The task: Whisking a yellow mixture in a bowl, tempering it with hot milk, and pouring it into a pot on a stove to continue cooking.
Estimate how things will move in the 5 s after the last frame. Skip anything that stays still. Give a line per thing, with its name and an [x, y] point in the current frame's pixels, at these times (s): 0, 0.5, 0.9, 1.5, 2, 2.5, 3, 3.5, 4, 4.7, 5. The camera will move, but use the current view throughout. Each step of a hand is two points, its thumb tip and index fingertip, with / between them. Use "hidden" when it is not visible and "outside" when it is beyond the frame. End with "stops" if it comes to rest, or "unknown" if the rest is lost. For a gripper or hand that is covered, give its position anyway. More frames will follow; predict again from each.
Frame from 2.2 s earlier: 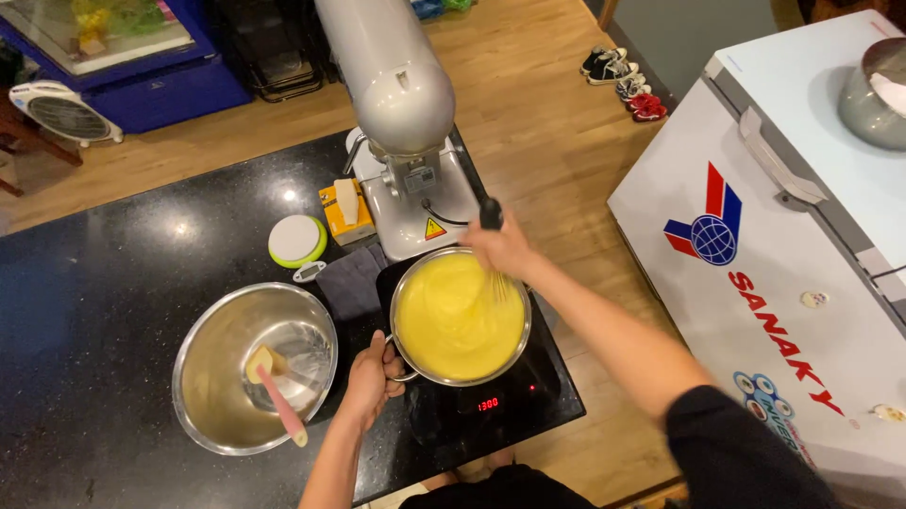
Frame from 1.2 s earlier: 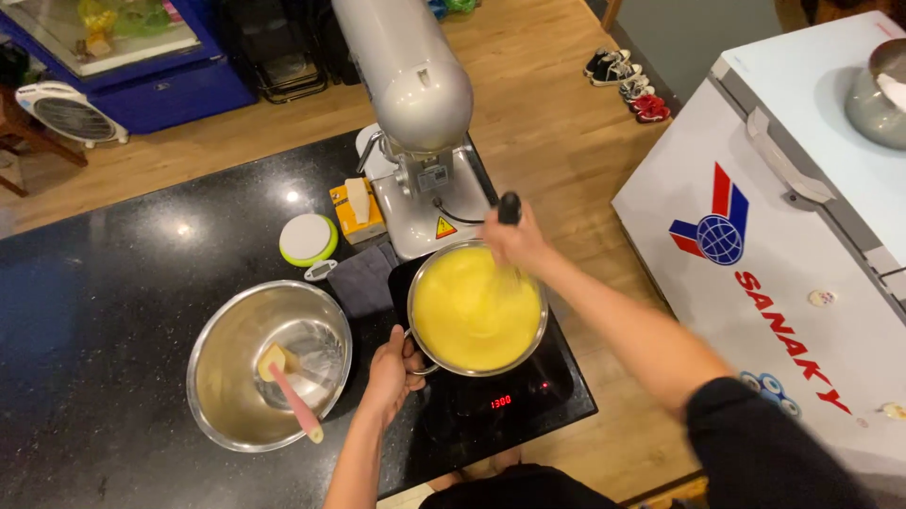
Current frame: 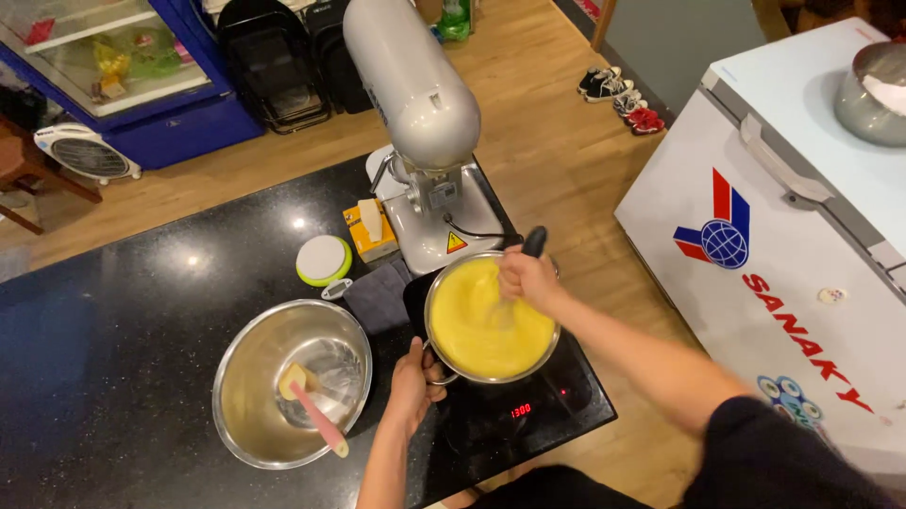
black-handled wire whisk: [517, 279] [523, 248] [516, 270] [518, 258] [515, 265] [519, 271] [520, 250] [514, 284] [519, 251] stops
right hand: [496, 261]/[528, 270] [501, 221]/[528, 242] [506, 246]/[533, 260] [489, 232]/[513, 253] [508, 243]/[520, 255] [494, 257]/[518, 256] [499, 221]/[529, 242] [493, 270]/[524, 275] [496, 226]/[527, 243] [496, 223]/[525, 241] [495, 224]/[520, 235]

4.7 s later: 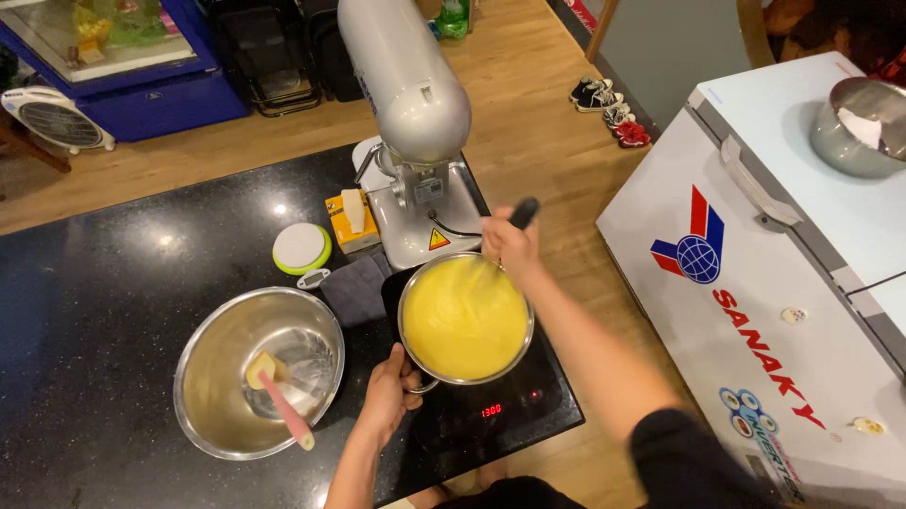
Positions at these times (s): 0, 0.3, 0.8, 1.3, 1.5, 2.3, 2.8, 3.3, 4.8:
black-handled wire whisk: [503, 245] [502, 247] [489, 278] [497, 257] [495, 274] [517, 262] [497, 284] [505, 269] [505, 259]
left hand: [398, 344]/[398, 375] [399, 344]/[398, 374] [397, 342]/[397, 373] [414, 365]/[427, 393] [413, 368]/[432, 381] [384, 296]/[406, 305] [375, 316]/[396, 330] [399, 363]/[412, 385] [375, 288]/[398, 304]
right hand: [481, 222]/[509, 242] [480, 223]/[504, 236] [472, 263]/[504, 274] [477, 230]/[495, 248] [477, 258]/[508, 270] [513, 227]/[531, 251] [483, 268]/[494, 270] [510, 234]/[528, 262] [483, 229]/[504, 240]

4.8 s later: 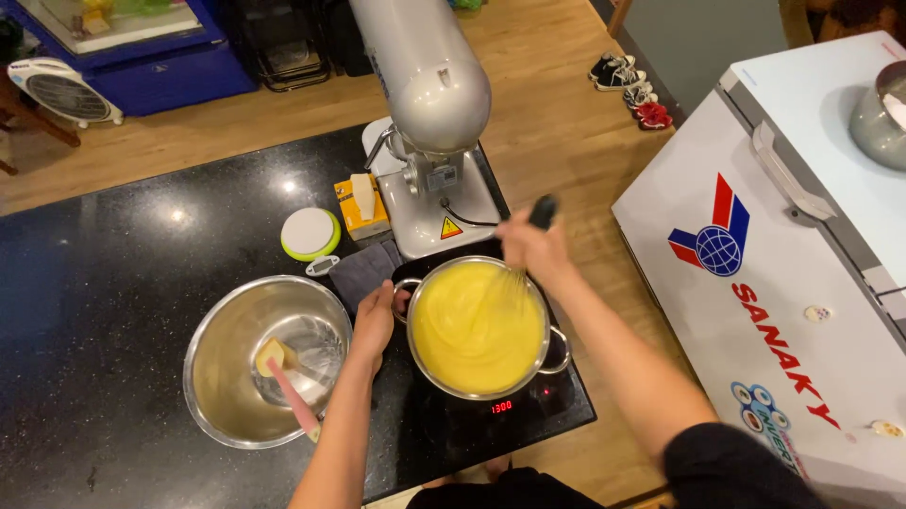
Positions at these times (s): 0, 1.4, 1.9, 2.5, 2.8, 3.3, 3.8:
black-handled wire whisk: [522, 257] [513, 259] [502, 251] [519, 285] [500, 280] [514, 276] [510, 252]
left hand: [385, 281]/[408, 297] [400, 321]/[400, 349] [404, 324]/[400, 354] [396, 326]/[395, 359] [399, 325]/[398, 356] [394, 322]/[392, 354] [403, 327]/[409, 355]
right hand: [499, 224]/[522, 237] [493, 239]/[510, 246] [482, 226]/[514, 243] [497, 276]/[529, 280] [485, 261]/[513, 277] [489, 265]/[524, 270] [481, 229]/[502, 242]

